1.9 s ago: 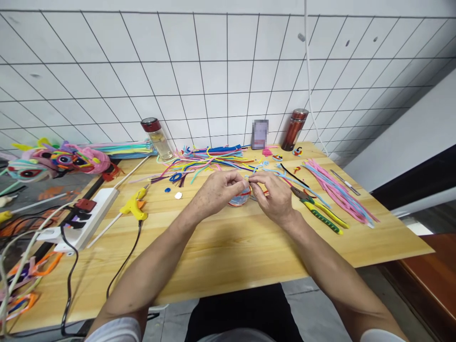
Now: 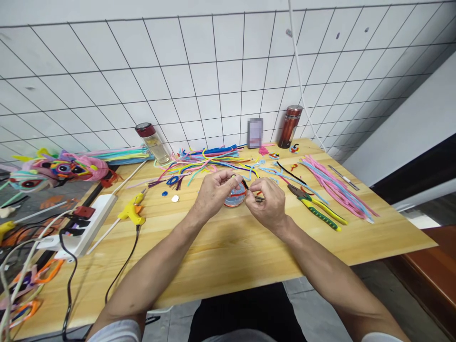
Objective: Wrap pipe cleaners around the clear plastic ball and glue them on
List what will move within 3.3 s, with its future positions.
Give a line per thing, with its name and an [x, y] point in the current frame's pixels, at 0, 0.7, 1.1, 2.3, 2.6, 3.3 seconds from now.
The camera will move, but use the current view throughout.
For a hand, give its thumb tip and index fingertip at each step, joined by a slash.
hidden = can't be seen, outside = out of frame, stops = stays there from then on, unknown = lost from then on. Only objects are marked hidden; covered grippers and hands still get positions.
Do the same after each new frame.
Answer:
left hand: [246, 176]/[237, 187] [246, 174]/[239, 176] [246, 177]/[236, 174] [243, 188]/[239, 188] [249, 181]/[241, 183] [251, 190]/[245, 184]
right hand: [252, 189]/[250, 193] [252, 190]/[250, 194] [256, 186]/[254, 190] [250, 184]/[245, 184] [252, 182]/[248, 183] [253, 183]/[251, 183]

